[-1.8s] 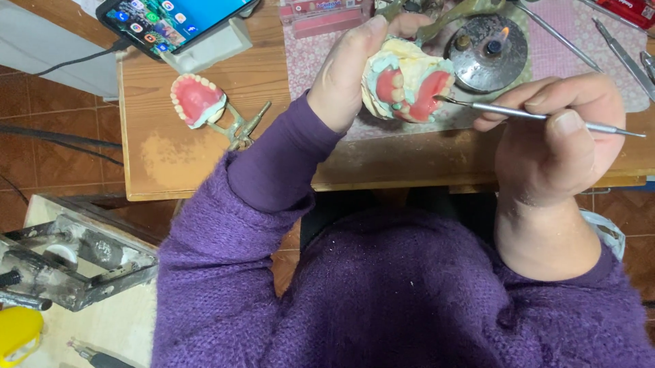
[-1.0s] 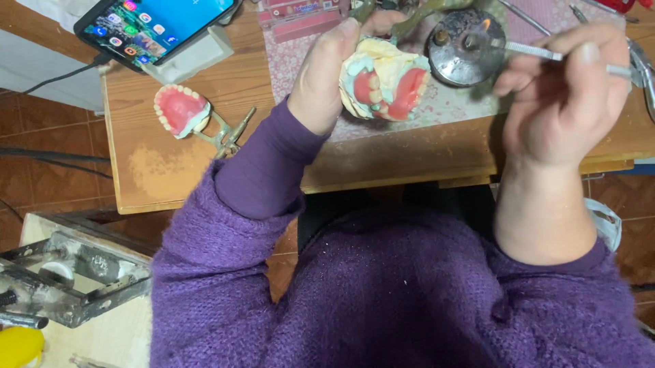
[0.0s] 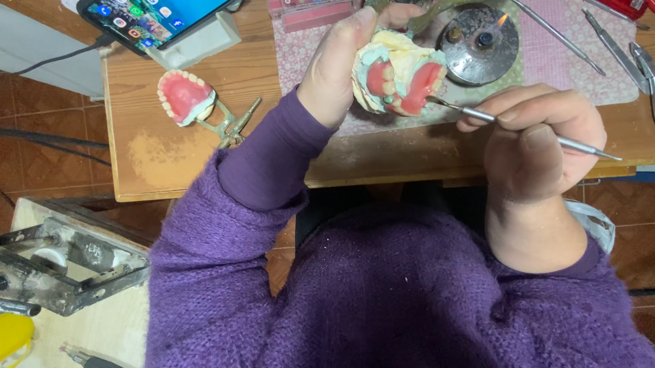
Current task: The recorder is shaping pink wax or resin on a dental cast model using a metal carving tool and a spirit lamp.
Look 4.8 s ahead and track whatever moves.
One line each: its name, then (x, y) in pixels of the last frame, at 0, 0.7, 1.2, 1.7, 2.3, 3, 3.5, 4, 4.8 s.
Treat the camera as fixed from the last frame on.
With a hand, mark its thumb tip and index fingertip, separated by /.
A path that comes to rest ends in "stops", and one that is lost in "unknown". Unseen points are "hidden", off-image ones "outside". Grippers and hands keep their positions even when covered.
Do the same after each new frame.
dental cast with pink wax on brass articulator: (398, 74) (399, 72) (399, 73) (402, 74) (389, 71) (374, 61) (369, 91) (371, 99) (378, 109)
metal wax spatula with spoon tip: (522, 128) (535, 120) (527, 120) (525, 119) (596, 67) (545, 82) (545, 82) (545, 82) hidden
slim double-ended metal wax carver: (558, 35) (558, 35) (558, 35) (558, 35) (558, 35) (558, 35) outside (611, 72) (519, 132)
left hand: (361, 17)/(416, 16) (363, 14)/(418, 14) (362, 15)/(415, 16) (368, 16)/(418, 17) (361, 15)/(410, 11) (343, 6)/outside (363, 58)/(382, 28) (371, 61)/(384, 44) (368, 75)/(384, 58)
right hand: (536, 129)/(514, 120) (554, 132)/(531, 113) (543, 124)/(526, 110) (537, 118)/(522, 106) (578, 84)/(618, 20) outside (583, 64)/(573, 52) unknown

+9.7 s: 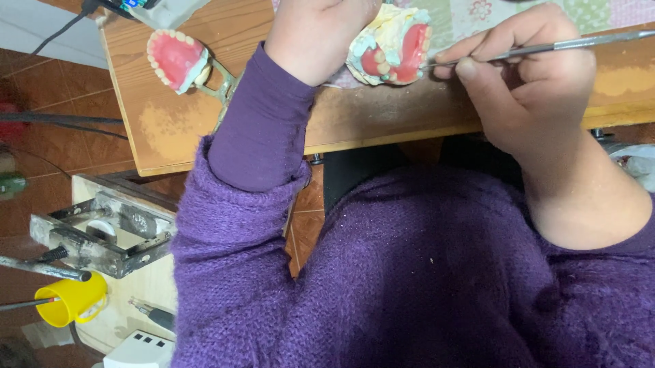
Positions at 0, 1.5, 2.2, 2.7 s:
slim double-ended metal wax carver: (548, 46) (546, 31) (539, 25) (537, 25)

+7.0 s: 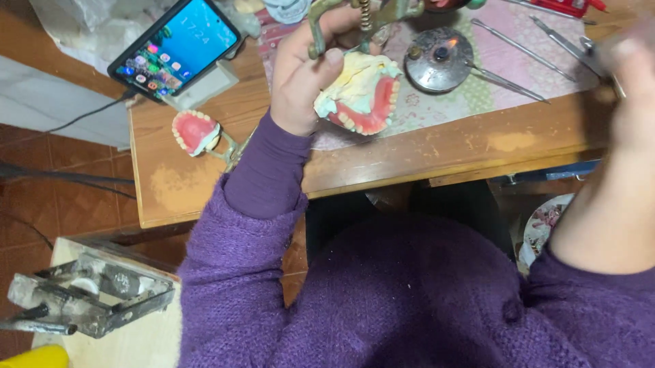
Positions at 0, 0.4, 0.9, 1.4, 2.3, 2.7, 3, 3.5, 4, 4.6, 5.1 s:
dental cast with pink wax on brass articulator: (358, 90) (355, 81) (359, 84) (355, 83) (355, 84) (353, 82) (353, 82) (352, 80) (352, 81) (353, 71) (384, 73)
plastic squeeze-bottle alcohol torch: (626, 51) (440, 108) (431, 107) (431, 104) (424, 111) (428, 125) (424, 121) (428, 120) (413, 130) (454, 117) (452, 107)
left hand: (342, 61)/(358, 14) (325, 52)/(345, 15) (330, 50)/(346, 21) (333, 51)/(344, 35) (331, 55)/(341, 57) (330, 53)/(334, 59) (328, 49)/(335, 59) (323, 47)/(332, 45) (321, 52)/(326, 45) (328, 68)/(332, 9) (367, 100)/(350, 20)
right hand: (627, 50)/(615, 48) (396, 139)/(452, 84) (389, 135)/(444, 81) (387, 130)/(448, 78) (383, 137)/(439, 87) (391, 148)/(440, 101) (388, 141)/(439, 100) (389, 141)/(439, 96) (379, 160)/(423, 110) (411, 149)/(472, 90) (404, 127)/(466, 81)

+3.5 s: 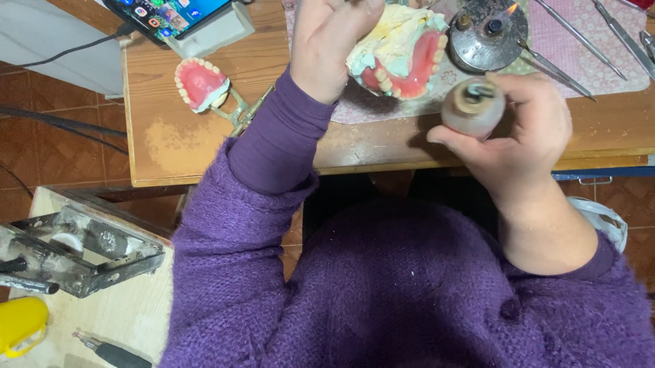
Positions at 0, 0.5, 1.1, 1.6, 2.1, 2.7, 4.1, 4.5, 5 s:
dental cast with pink wax on brass articulator: (399, 50) (398, 52) (398, 41) (442, 46) (441, 49) (444, 43) (455, 38) (454, 36) (446, 37)
plastic squeeze-bottle alcohol torch: (473, 107) (455, 117) (507, 108) (505, 96) (521, 92) (513, 100) (503, 95) (489, 107) (508, 89)
left hand: (373, 6)/(383, 5) (369, 11)/(375, 4) (369, 34)/outside (414, 77)/outside (413, 81)/outside (410, 77)/outside (416, 73)/outside (421, 69)/outside (421, 71)/(416, 1)
right hand: (424, 127)/(490, 82) (410, 146)/(470, 96) (449, 138)/(535, 79) (446, 113)/(528, 67) (463, 109)/(544, 67) (456, 121)/(540, 79) (443, 117)/(527, 73) (433, 125)/(508, 86) (450, 108)/(534, 66)

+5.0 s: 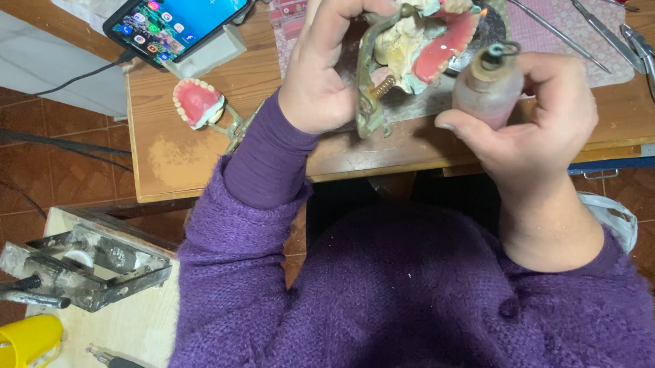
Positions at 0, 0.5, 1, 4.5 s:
dental cast with pink wax on brass articulator: (420, 43) (422, 40) (418, 40) (382, 95)
plastic squeeze-bottle alcohol torch: (487, 88) (473, 108) (481, 105) hidden
left hand: (400, 76)/(386, 11) (394, 72)/(385, 10) (392, 68)/(377, 9) (374, 121)/(356, 95)
right hand: (433, 109)/(511, 64) (423, 127)/(497, 83) (429, 126)/(503, 77) (579, 89)/(573, 90)

